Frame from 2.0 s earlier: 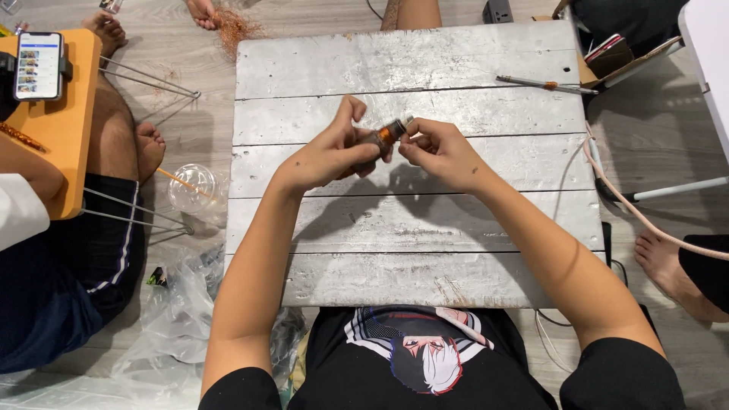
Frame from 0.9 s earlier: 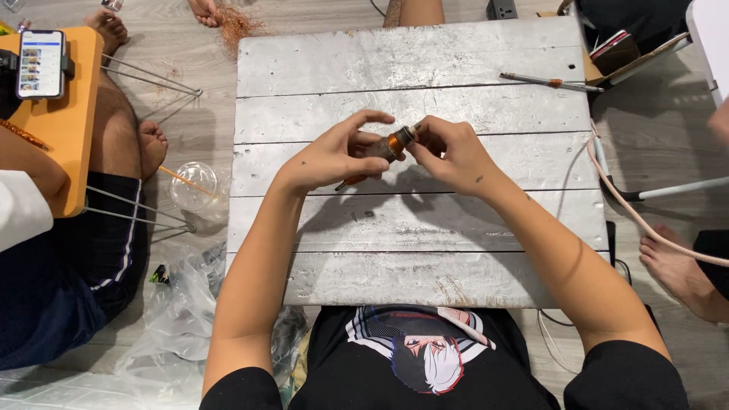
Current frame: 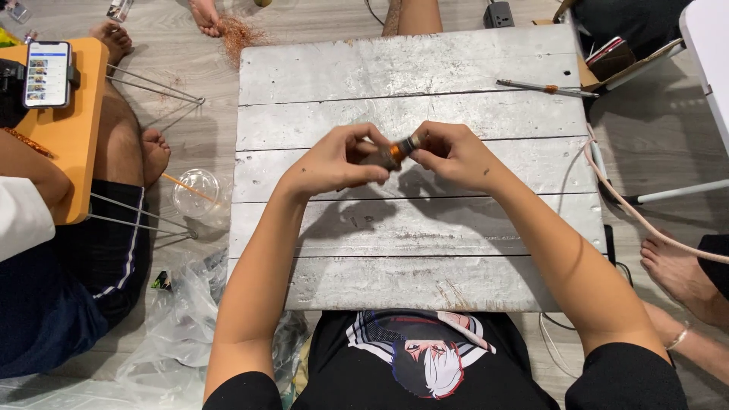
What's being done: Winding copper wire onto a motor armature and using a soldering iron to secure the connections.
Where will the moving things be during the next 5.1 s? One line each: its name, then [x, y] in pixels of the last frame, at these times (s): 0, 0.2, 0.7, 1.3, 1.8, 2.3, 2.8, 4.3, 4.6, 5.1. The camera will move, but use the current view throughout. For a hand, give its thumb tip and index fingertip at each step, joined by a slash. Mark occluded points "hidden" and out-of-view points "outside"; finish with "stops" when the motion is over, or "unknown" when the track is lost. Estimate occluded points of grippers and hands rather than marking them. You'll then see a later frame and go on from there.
motor armature: [384, 158] [389, 190] [370, 141] [381, 158] [381, 179] [372, 147] [379, 185] [350, 111] [354, 114] [387, 164]
thin metal rod with copper winding: [549, 89] [549, 89] [549, 89] [539, 93] [514, 114] [481, 136] stops
left hand: [387, 179]/[392, 152] [392, 205]/[396, 188] [375, 155]/[379, 137] [386, 174]/[386, 160] [384, 190]/[389, 178] [377, 158]/[378, 148] [381, 200]/[387, 189] [363, 121]/[355, 93] [364, 123]/[364, 94] [396, 178]/[393, 161]
right hand: [418, 152]/[415, 153] [414, 146]/[417, 143] [408, 161]/[404, 161] [405, 160]/[403, 160] [405, 157]/[405, 155] [403, 167]/[403, 166] [407, 155]/[405, 155] [414, 153]/[409, 151] [419, 146]/[413, 147] [412, 151]/[414, 149]

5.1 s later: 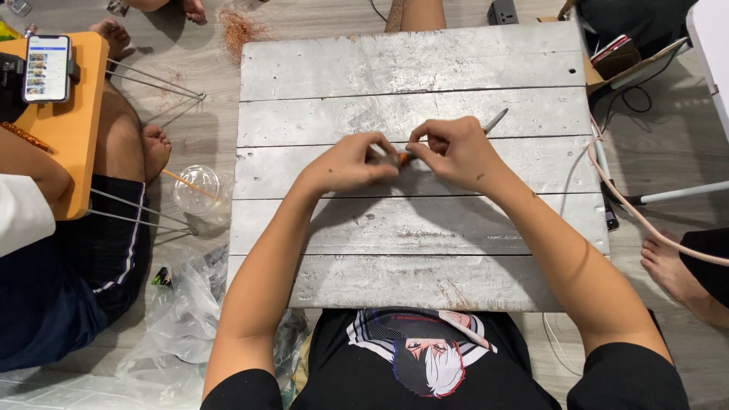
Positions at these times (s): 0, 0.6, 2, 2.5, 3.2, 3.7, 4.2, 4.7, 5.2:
motor armature: [390, 161] [388, 163] [344, 101] [353, 108] [394, 129] [389, 131] stops
cone-shaped copper wire coil: hidden hidden [340, 136] hidden hidden hidden hidden hidden [367, 164]
left hand: [398, 175]/[395, 157] [392, 177]/[402, 158] [341, 92]/[350, 71] [367, 114]/[359, 81] [401, 140]/[397, 104] [399, 138]/[395, 105] [400, 141]/[399, 105] [395, 141]/[399, 104] [389, 138]/[400, 105]
right hand: [415, 148]/[416, 146] [421, 150]/[414, 149] [429, 133]/[428, 129] [419, 157]/[418, 150] [417, 132]/[416, 127] [409, 138]/[406, 135] [421, 139]/[413, 142] [432, 130]/[425, 141] [443, 124]/[428, 134]

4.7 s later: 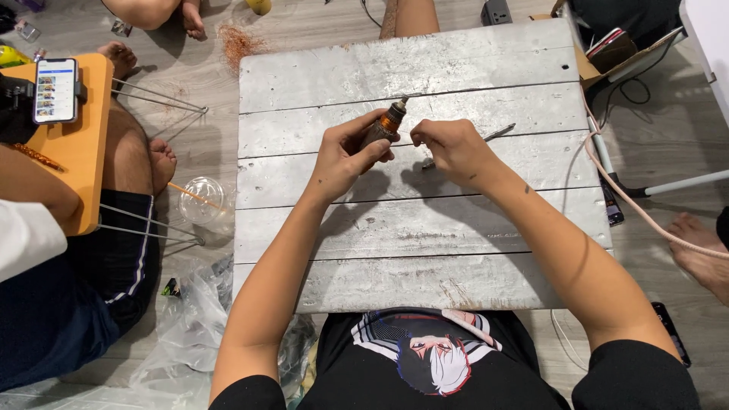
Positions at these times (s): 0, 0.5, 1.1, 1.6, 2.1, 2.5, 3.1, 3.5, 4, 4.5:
motor armature: [378, 136] [376, 137] [394, 189] [395, 149] [394, 147] [396, 149] [401, 158] [406, 164] [406, 165] [405, 159]
cone-shaped copper wire coil: hidden [361, 168] hidden hidden hidden hidden [396, 192] [403, 193] [410, 195] [408, 187]
left hand: [387, 144]/[389, 108] [380, 142]/[389, 109] [399, 201]/[403, 180] [409, 161]/[406, 130] [406, 151]/[402, 116] [409, 154]/[406, 119] [412, 164]/[415, 134] [415, 152]/[419, 131] [402, 140]/[415, 133] [411, 146]/[414, 129]
right hand: [423, 131]/[417, 142] [434, 124]/[420, 136] [412, 157]/[410, 161] [425, 137]/[422, 139] [428, 132]/[426, 130] [417, 134]/[415, 128] [413, 137]/[414, 140] [418, 136]/[418, 139] [417, 136]/[419, 137] [430, 128]/[423, 134]

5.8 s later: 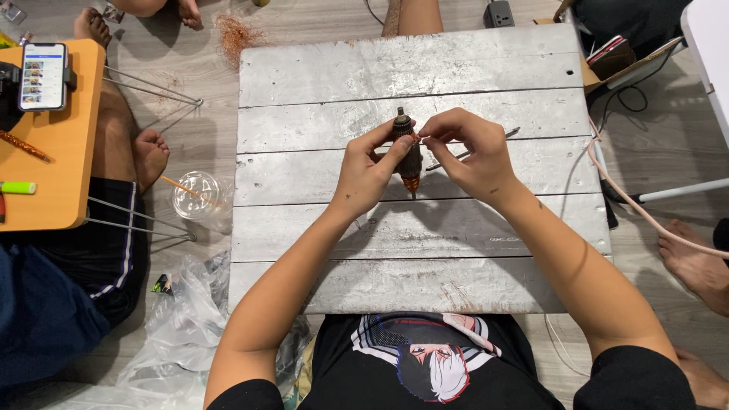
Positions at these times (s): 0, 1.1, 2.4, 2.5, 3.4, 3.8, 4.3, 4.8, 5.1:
cone-shaped copper wire coil: [411, 182] [412, 185] [407, 184] [407, 184] [405, 187] [407, 189] [405, 174] [415, 180] [426, 164]
left hand: [407, 139]/[409, 117] [409, 140]/[414, 121] [412, 143]/[411, 120] [413, 143]/[412, 120] [409, 143]/[410, 123] [412, 144]/[411, 125] [398, 127]/[404, 111] [403, 135]/[415, 118] [404, 135]/[412, 123]
right hand: [426, 136]/[425, 129] [428, 136]/[427, 130] [424, 149]/[434, 153] [427, 148]/[434, 158] [424, 139]/[421, 139] [431, 128]/[427, 135] [446, 110]/[446, 104] [402, 163]/[408, 175] [398, 162]/[408, 166]

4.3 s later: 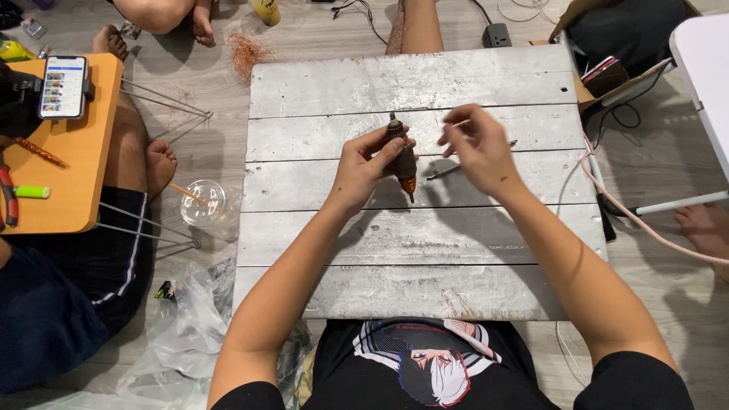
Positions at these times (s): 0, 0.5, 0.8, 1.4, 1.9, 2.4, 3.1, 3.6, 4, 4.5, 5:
motor armature: [402, 159] [410, 164] [410, 161] [406, 160] [400, 156] [364, 137] [377, 142] [383, 144] [369, 137] [364, 133] [371, 142]
cone-shaped copper wire coil: [408, 184] [418, 190] [428, 176] [426, 177] [418, 175] [389, 150] [403, 156] [410, 158] [414, 155] [460, 122] [513, 91]
left hand: [402, 140]/[407, 126] [407, 147]/[417, 132] [407, 148]/[415, 137] [407, 144]/[413, 142] [389, 136]/[399, 135] [343, 119]/[354, 115] [355, 122]/[364, 119] [359, 124]/[368, 120] [346, 119]/[355, 113] [343, 111]/[351, 110] [355, 119]/[363, 116]
right hand: [447, 126]/[446, 119] [405, 174]/[410, 185] [401, 173]/[410, 177] [397, 173]/[403, 164] [423, 140]/[398, 152] [492, 106]/[465, 149] [393, 177]/[404, 137] [394, 166]/[401, 144] [399, 163]/[405, 142] [453, 131]/[452, 111] [532, 81]/[507, 73]

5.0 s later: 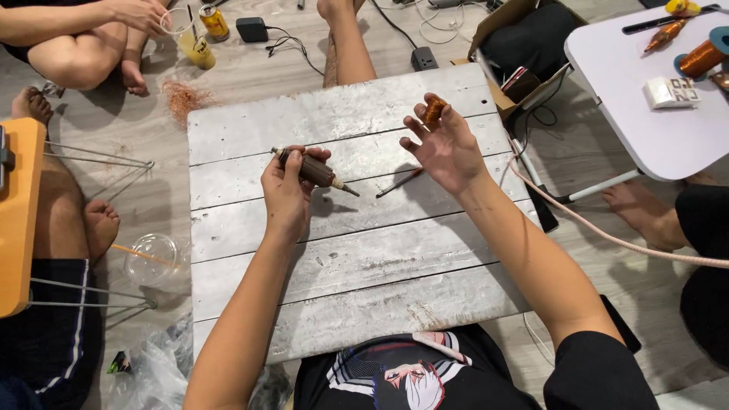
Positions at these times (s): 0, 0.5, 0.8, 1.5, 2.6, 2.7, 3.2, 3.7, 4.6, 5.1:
motor armature: [314, 171] [329, 176] [335, 180] [339, 182] stops
cone-shaped copper wire coil: [434, 112] [465, 82] [479, 79] [459, 104] stops
left hand: [295, 151]/[302, 147] [313, 155]/[320, 154] [328, 157]/[335, 159] [332, 159]/[341, 161] [338, 164]/[348, 166] [338, 163]/[348, 165] [340, 165]/[347, 167] [338, 163]/[348, 168] [334, 160]/[344, 164] [336, 163]/[345, 171]
right hand: [449, 101]/[427, 96] [471, 90]/[461, 88] [469, 98]/[472, 77] [449, 116]/[467, 93] [468, 203]/[495, 157] [464, 212]/[483, 176] [475, 163]/[468, 127] [454, 117]/[474, 109] [467, 121]/[473, 110] [471, 132]/[474, 117]

